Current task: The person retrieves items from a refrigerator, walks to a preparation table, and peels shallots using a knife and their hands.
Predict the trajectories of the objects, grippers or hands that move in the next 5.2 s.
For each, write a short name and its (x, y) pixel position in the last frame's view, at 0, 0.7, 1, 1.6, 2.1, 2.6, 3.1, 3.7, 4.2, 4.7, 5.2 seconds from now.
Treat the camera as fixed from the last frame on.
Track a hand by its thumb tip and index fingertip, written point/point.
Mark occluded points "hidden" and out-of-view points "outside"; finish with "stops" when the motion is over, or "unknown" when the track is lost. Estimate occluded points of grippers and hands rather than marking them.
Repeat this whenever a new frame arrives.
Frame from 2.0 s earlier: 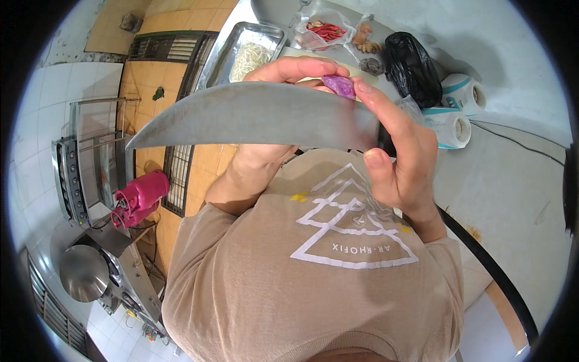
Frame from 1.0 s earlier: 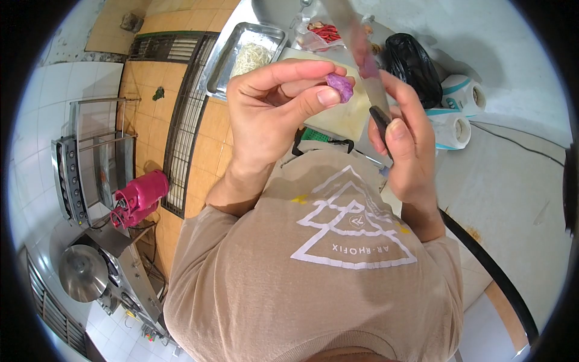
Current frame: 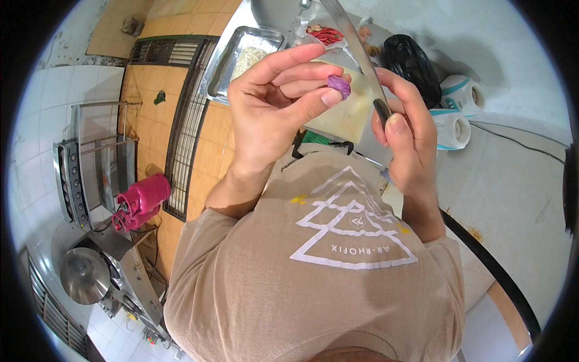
large kitchen knife with black handle: (365, 65) (304, 87) (299, 87) (361, 72) (364, 98) (369, 96) (372, 96) (372, 97) (373, 91) (373, 88) (420, 77)
purple shallot: (339, 86) (338, 80) (338, 79) (341, 79) (285, 48) (283, 47) (281, 50) (290, 52) (295, 51) (307, 50) (341, 68)
left hand: (332, 97)/(317, 46) (324, 92)/(314, 50) (326, 93)/(314, 52) (332, 86)/(320, 46) (280, 66)/(261, 32) (284, 66)/(264, 35) (278, 67)/(264, 42) (293, 70)/(272, 42) (294, 62)/(285, 35) (305, 65)/(299, 37) (336, 73)/(311, 39)
right hand: (382, 114)/(369, 75) (364, 129)/(357, 82) (360, 125)/(356, 81) (378, 118)/(367, 77) (388, 132)/(399, 90) (394, 131)/(406, 89) (396, 133)/(407, 90) (396, 132)/(407, 90) (394, 127)/(416, 91) (391, 126)/(415, 92) (387, 113)/(410, 82)

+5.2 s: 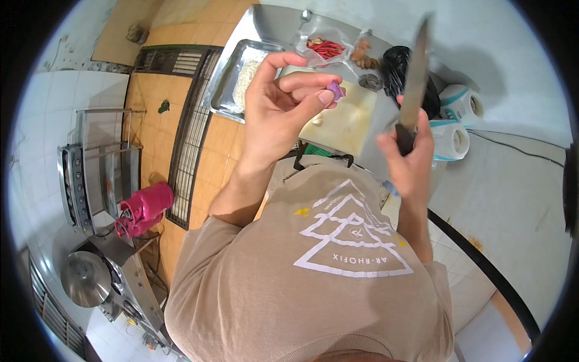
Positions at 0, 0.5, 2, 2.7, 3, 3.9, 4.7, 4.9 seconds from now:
large kitchen knife with black handle: (413, 94) (398, 79) (391, 78) (376, 76) (368, 75) (381, 77) (452, 74) (447, 72)
purple shallot: (335, 90) (351, 99) (347, 98) (336, 105) (331, 109) (315, 100) (329, 106) (335, 111)
left hand: (329, 94)/(306, 61) (345, 104)/(331, 82) (340, 104)/(343, 87) (332, 108)/(335, 101) (326, 113)/(329, 104) (304, 99)/(314, 90) (322, 109)/(325, 90) (329, 113)/(329, 102)
right hand: (381, 131)/(404, 99) (354, 109)/(359, 103) (355, 98)/(350, 99) (344, 105)/(343, 106) (339, 105)/(338, 108) (347, 94)/(343, 99) (432, 81)/(432, 81) (429, 79)/(430, 75)

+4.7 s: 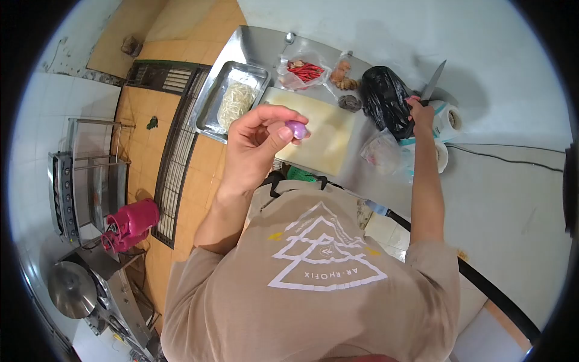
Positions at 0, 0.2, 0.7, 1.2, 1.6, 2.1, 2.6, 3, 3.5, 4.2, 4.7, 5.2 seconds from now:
large kitchen knife with black handle: (429, 91) (424, 89) (378, 108) (344, 122) (282, 138) (293, 126) (284, 129) (300, 130) (310, 130) (305, 117) (314, 119) (331, 110)
purple shallot: (296, 129) (304, 133) (310, 132) (304, 128) (300, 132) (297, 134) (299, 133) (297, 133) (299, 136) (312, 128) (319, 124) (318, 122)
left hand: (290, 133)/(293, 114) (298, 136)/(298, 125) (308, 143)/(303, 114) (292, 128)/(310, 115) (296, 142)/(300, 120) (294, 143)/(298, 125) (293, 144)/(296, 124) (291, 142)/(294, 126) (292, 142)/(297, 128) (309, 134)/(312, 123) (315, 130)/(318, 117) (312, 131)/(317, 110)
right hand: (409, 99)/(409, 98) (406, 97)/(407, 93) (369, 126)/(368, 115) (358, 142)/(326, 128) (320, 165)/(316, 124) (322, 153)/(311, 125) (320, 154)/(311, 129) (324, 155)/(314, 130) (327, 147)/(315, 127) (334, 145)/(326, 125) (341, 144)/(333, 120) (347, 136)/(338, 120)

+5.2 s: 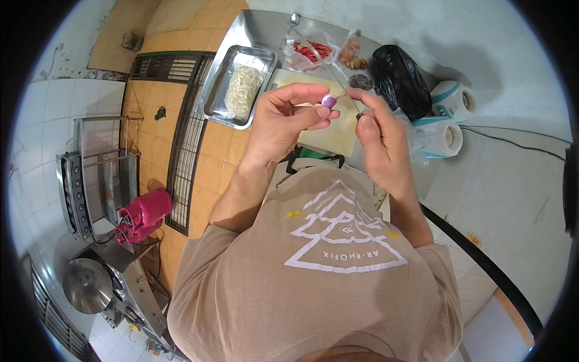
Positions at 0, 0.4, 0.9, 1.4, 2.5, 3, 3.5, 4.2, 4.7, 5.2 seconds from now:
large kitchen knife with black handle: (342, 88) (383, 69) (413, 78) (422, 81) (398, 79) (395, 78) (401, 85) (395, 81) (353, 127) (354, 131)
purple shallot: (328, 101) (328, 103) (326, 105) (328, 105) (341, 114) (336, 118) (339, 117) (337, 116) (315, 118) (326, 117)
left hand: (323, 110)/(327, 88) (320, 110)/(328, 88) (315, 110)/(321, 92) (317, 114)/(320, 94) (338, 124)/(336, 103) (336, 126)/(332, 100) (338, 125)/(333, 94) (333, 125)/(334, 95) (317, 120)/(314, 114) (323, 125)/(317, 115)
right hand: (360, 115)/(350, 98) (394, 88)/(381, 80) (410, 83)/(407, 84) (410, 91)/(413, 92) (346, 116)/(373, 70) (349, 111)/(373, 74) (346, 118)/(377, 79) (350, 113)/(373, 83) (357, 150)/(365, 132) (354, 150)/(361, 140)

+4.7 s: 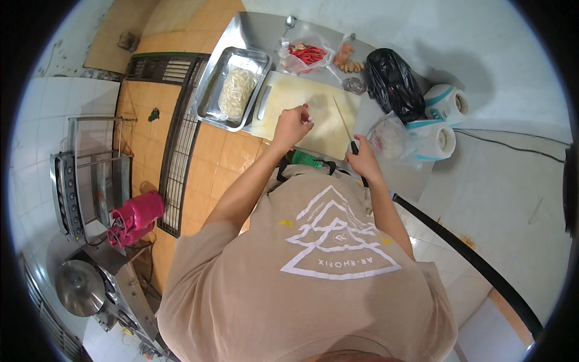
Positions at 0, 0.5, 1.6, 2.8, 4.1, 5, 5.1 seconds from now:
large kitchen knife with black handle: (346, 129) (347, 134) (349, 136) (358, 137) (345, 97) (294, 131) (294, 132)
purple shallot: (308, 120) (320, 117) stops
left hand: (311, 122)/(308, 116) (316, 128)/(310, 117) (300, 132)/(304, 130) (314, 118)/(318, 114) (317, 120)/(317, 108) (295, 120)/(304, 110) (297, 120)/(306, 110)
right hand: (350, 153)/(358, 135) (347, 153)/(354, 143) (349, 159)/(360, 150) (356, 158)/(362, 160) (328, 130)/(331, 98) (324, 152)/(320, 109) (324, 153)/(320, 111)

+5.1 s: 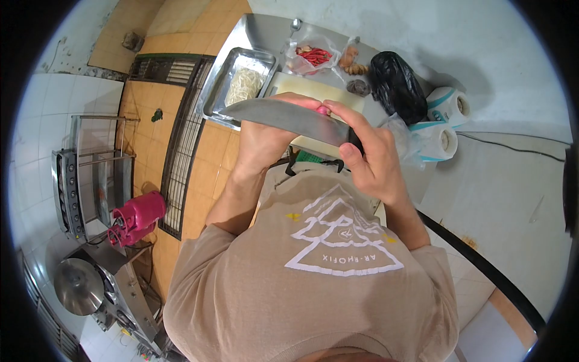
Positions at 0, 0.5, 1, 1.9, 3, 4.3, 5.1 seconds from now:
large kitchen knife with black handle: (308, 124) (294, 120) (295, 107) (316, 102) (337, 130) (336, 129) (336, 136)
small reddish-pink shallot: (323, 110) (322, 109) (322, 103) (314, 93) (331, 127) stops
left hand: (309, 114)/(318, 105) (306, 118)/(316, 105) (308, 111)/(319, 105) (310, 96)/(311, 84) (332, 128)/(331, 125) stops
right hand: (337, 145)/(332, 106) (330, 144)/(328, 103) (331, 137)/(331, 103) (336, 129)/(336, 88) (339, 157)/(343, 138) (338, 153)/(343, 135) (340, 162)/(342, 143)

